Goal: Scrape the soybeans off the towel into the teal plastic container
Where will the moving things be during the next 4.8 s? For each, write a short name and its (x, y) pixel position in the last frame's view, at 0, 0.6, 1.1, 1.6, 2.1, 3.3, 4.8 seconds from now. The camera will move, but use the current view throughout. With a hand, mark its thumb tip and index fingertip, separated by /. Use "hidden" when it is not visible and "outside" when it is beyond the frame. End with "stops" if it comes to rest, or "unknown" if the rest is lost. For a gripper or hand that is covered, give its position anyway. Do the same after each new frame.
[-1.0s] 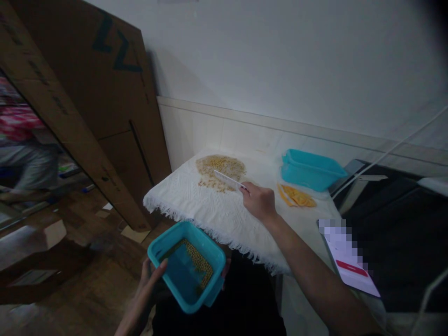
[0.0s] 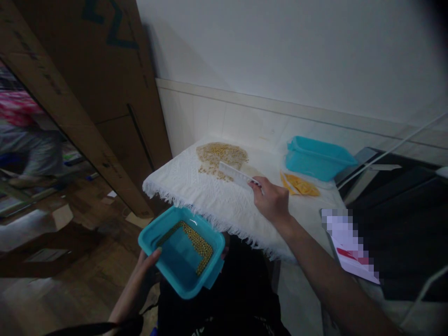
teal plastic container: (182, 251) (191, 246) (192, 246) (193, 246) (193, 246) (188, 240) (183, 241)
white slotted plastic scraper: (239, 177) (233, 179) (231, 178) (231, 180) (230, 181) (222, 182) (212, 161)
left hand: (164, 242)/(158, 237) (173, 238)/(165, 230) (175, 238)/(167, 230) (176, 234)/(170, 227) (173, 235)/(168, 227) (170, 234)/(164, 225) (165, 234)/(159, 227)
right hand: (252, 183)/(250, 182) (246, 183)/(243, 181) (245, 183)/(241, 182) (245, 184)/(240, 181) (243, 184)/(238, 182) (234, 185)/(231, 180) (220, 163)/(217, 160)

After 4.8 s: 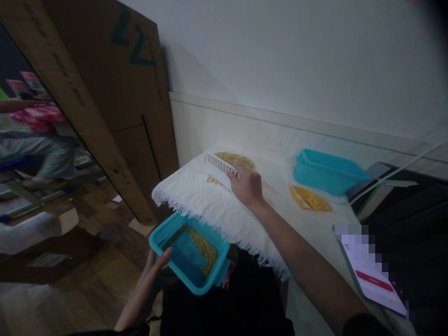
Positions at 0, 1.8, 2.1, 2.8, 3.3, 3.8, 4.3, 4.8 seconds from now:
teal plastic container: (190, 251) (181, 247) (180, 247) (180, 246) (180, 243) (186, 243) (183, 239) (180, 241)
white slotted plastic scraper: (222, 170) (220, 178) (222, 176) (222, 182) (221, 194) (212, 200) (190, 215) (218, 169)
right hand: (230, 173)/(227, 169) (228, 181)/(226, 178) (230, 180)/(230, 178) (234, 182)/(233, 180) (233, 195)/(232, 195) (226, 200)/(223, 202) (213, 212)/(209, 215) (227, 172)/(225, 171)

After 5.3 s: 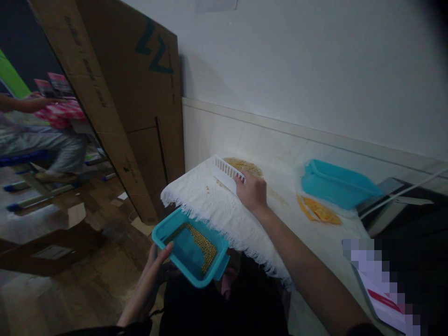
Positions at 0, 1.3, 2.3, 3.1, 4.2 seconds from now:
white slotted plastic scraper: (228, 175) (216, 182) (200, 212) (276, 202) (274, 206)
left hand: (174, 239)/(166, 234) (171, 238)/(165, 234) (166, 235)/(161, 234) (178, 240)/(170, 235) (176, 239)/(171, 235)
right hand: (237, 177)/(235, 176) (226, 184)/(224, 184) (217, 215)/(210, 217) (290, 207)/(286, 207) (287, 210)/(282, 210)

